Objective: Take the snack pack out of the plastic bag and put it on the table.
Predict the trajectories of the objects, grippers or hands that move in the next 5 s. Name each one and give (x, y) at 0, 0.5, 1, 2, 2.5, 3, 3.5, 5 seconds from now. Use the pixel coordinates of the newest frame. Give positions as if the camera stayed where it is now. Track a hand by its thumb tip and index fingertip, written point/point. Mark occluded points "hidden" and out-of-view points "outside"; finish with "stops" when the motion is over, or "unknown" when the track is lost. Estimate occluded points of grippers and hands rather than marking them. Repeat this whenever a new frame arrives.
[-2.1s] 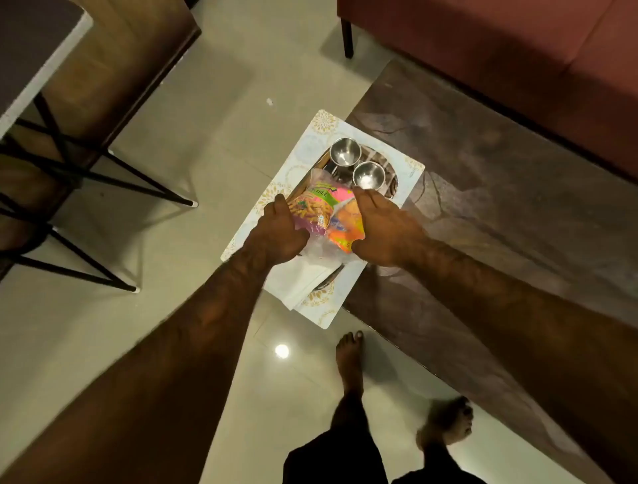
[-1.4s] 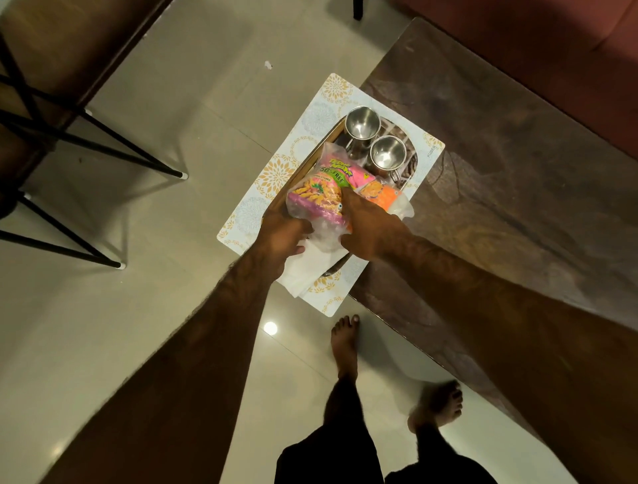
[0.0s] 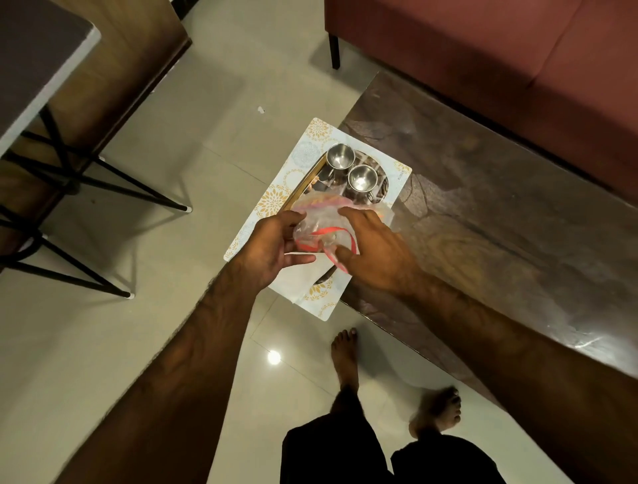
clear plastic bag with red rim: (327, 225) (326, 247) (336, 228) (355, 232) (326, 211) (340, 243) (327, 235) (337, 229)
orange Kurkure snack pack: hidden hidden (324, 252) (319, 228) (317, 222) (307, 220) (386, 133) (409, 221)
pink and green snack pack: (321, 207) (319, 220) (328, 217) hidden hidden hidden (329, 235) (334, 237)
left hand: (301, 222)/(312, 224) (312, 237)/(300, 208) (292, 226)/(294, 208) (293, 251)/(293, 219) (290, 219)/(300, 207) (303, 222)/(313, 213) (284, 243)/(301, 227) (294, 247)/(312, 227)
right hand: (340, 240)/(341, 211) (352, 207)/(337, 194) (377, 193)/(375, 168) (313, 245)/(322, 240) (315, 216)/(307, 216) (318, 230)/(311, 182) (412, 135)/(418, 139) (403, 202)/(389, 186)

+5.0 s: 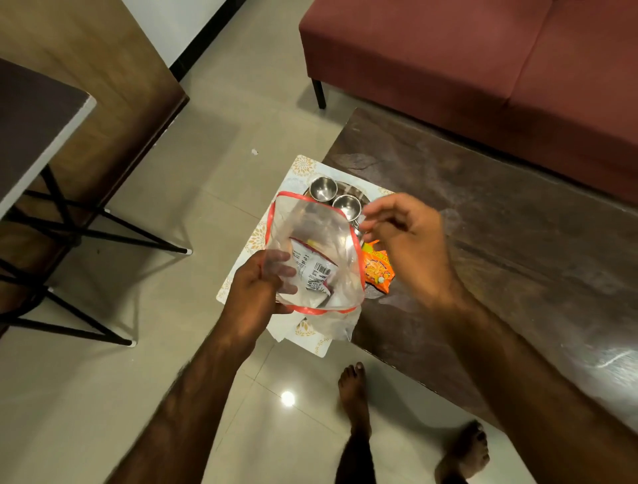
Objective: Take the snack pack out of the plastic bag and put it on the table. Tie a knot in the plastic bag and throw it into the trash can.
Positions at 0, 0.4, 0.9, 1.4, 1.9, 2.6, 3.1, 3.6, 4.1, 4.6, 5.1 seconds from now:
clear plastic bag with red rim: (315, 261) (317, 265) (317, 276) (322, 295) (310, 309) (301, 280) (293, 288) (299, 288) (295, 315) (336, 311) (442, 349)
pink and green snack pack: (313, 270) (298, 270) (311, 287) (294, 259) (286, 266) (402, 217) (373, 296) (367, 285) (374, 295) stops
left hand: (273, 284)/(290, 262) (264, 279)/(280, 263) (267, 292)/(274, 266) (268, 274)/(276, 237) (267, 270)/(270, 242) (254, 287)/(254, 250) (238, 287)/(242, 267) (251, 278)/(262, 282) (284, 279)/(299, 263) (280, 248)/(311, 259) (436, 298)/(438, 257)
right hand: (373, 230)/(356, 216) (286, 272)/(298, 245) (304, 265)/(308, 260) (288, 235)/(291, 237) (286, 278)/(287, 241) (396, 211)/(398, 207) (372, 287)/(379, 285) (354, 311)/(367, 273) (289, 343)/(290, 275) (331, 316)/(385, 211) (428, 272)/(419, 251)

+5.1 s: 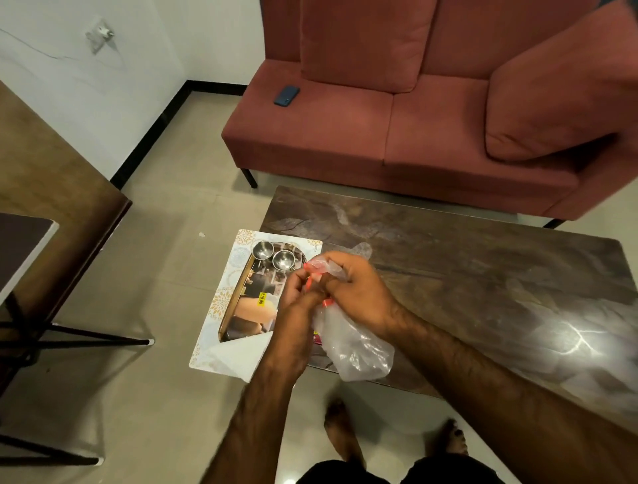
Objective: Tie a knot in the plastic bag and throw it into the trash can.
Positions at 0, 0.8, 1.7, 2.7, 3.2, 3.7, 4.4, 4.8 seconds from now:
clear plastic bag with red rim: (344, 324) (391, 274) (515, 273) outside outside (630, 355) (630, 355) hidden
left hand: (326, 292)/(324, 270) (408, 291)/(401, 240) (601, 274)/(558, 250) outside (609, 332)/(613, 328) (608, 337)/(615, 331) outside/(633, 295) (563, 288)/(557, 282)
right hand: (314, 277)/(307, 268) (399, 247)/(402, 242) (574, 286)/(562, 259) outside outside outside outside (622, 325)/(623, 311)

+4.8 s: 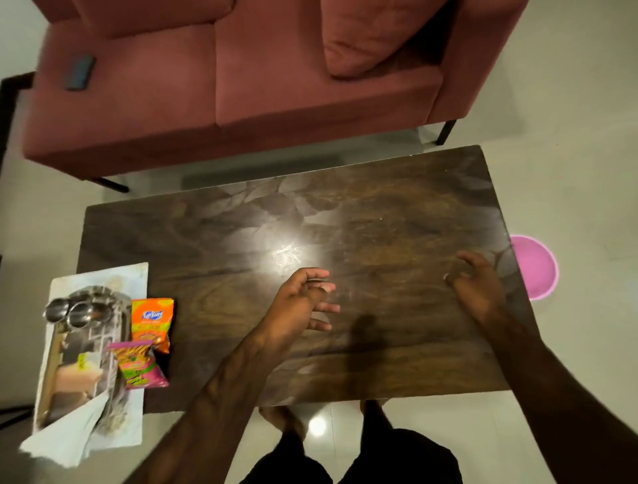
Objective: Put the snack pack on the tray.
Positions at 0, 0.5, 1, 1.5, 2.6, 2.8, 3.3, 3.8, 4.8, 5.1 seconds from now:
orange Kurkure snack pack: (152, 322) (152, 322) (152, 322) (152, 322) (152, 322) (153, 323) (181, 321) (147, 349) (128, 348) (135, 347)
pink and green snack pack: (139, 364) (139, 364) (139, 364) (140, 360) (67, 384) (63, 370) (85, 351) (82, 354) (87, 360) (95, 360)
left hand: (329, 286)/(330, 274) (175, 343)/(177, 332) (95, 422)/(102, 408) (83, 447)/(92, 433) (47, 396)/(40, 390) (43, 379)/(40, 374) (59, 363)/(58, 354) (51, 366)/(52, 357) (56, 367)/(54, 360) (47, 370)/(50, 366)
right hand: (448, 280)/(453, 258) (298, 293)/(301, 269) (185, 354)/(186, 333) (124, 372)/(137, 357) (103, 359)/(120, 351) (126, 335)/(131, 337) (156, 335)/(168, 327) (125, 365)/(130, 356) (106, 356)/(111, 349) (108, 356)/(119, 348)

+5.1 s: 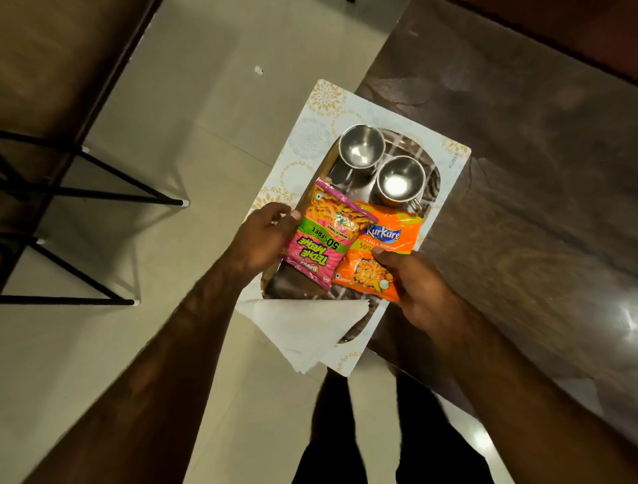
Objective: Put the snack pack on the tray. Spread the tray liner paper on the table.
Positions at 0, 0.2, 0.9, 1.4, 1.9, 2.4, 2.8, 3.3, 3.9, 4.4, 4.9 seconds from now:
orange Kurkure snack pack: (379, 250) (381, 252) (391, 260) (391, 264) (391, 264) (394, 259) stops
pink and green snack pack: (327, 234) (327, 234) (339, 231) (340, 239) (343, 236) (337, 238) stops
white floral patterned tray liner: (344, 228) (346, 226) (308, 197) (266, 200) (235, 175) (105, 42) (243, 63) (480, 279) outside outside outside
shiny steel tray: (351, 232) (353, 232) (364, 234) (367, 239) (370, 240) (367, 234) stops
left hand: (294, 218)/(285, 208) (272, 228)/(257, 207) (251, 209)/(243, 201) (185, 181)/(193, 170) (132, 131)/(147, 114) outside unknown
right hand: (370, 251)/(372, 244) (370, 251)/(372, 245) (383, 259)/(379, 249) (384, 264)/(386, 255) (388, 263)/(383, 257) (507, 255)/(534, 222) outside outside outside outside outside

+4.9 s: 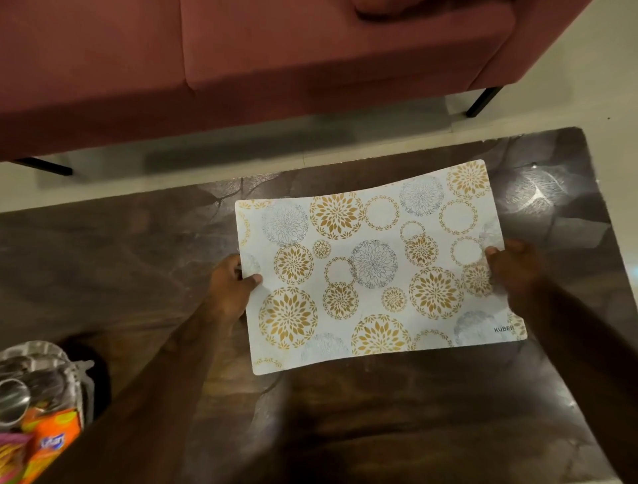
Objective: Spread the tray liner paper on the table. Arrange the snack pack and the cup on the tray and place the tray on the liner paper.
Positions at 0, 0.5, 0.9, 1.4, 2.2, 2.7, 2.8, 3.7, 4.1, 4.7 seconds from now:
orange Kurkure snack pack: (50, 445) (50, 445) (50, 445) (50, 445) (54, 464) (78, 459) (97, 462) (164, 446) (163, 442) (158, 456)
pink and green snack pack: (10, 459) (10, 459) (10, 459) (10, 459) (10, 459) (31, 465) (51, 469) (119, 447) (95, 458) (98, 467)
white floral patterned tray liner: (371, 269) (360, 257) stops
shiny steel tray: (40, 414) (40, 414) (40, 414) (40, 414) (33, 451) (49, 453) (66, 459) (124, 444) (118, 444) (118, 444)
white perforated plastic basket: (84, 384) (84, 384) (84, 384) (58, 435) outside (37, 437) (41, 440) outside stops
left hand: (256, 275)/(252, 265) (243, 291)/(237, 278) (206, 364)/(209, 350) outside/(5, 462) outside outside outside outside (87, 470)/(87, 447) (78, 476)/(71, 478)
right hand: (489, 250)/(483, 252) (495, 272)/(499, 254) (400, 345)/(394, 320) (184, 422)/(170, 419) (85, 443)/(83, 431) (110, 439)/(112, 424) (126, 444)/(130, 426) (191, 430)/(187, 417) (187, 424)/(195, 409) (195, 438)/(193, 431)

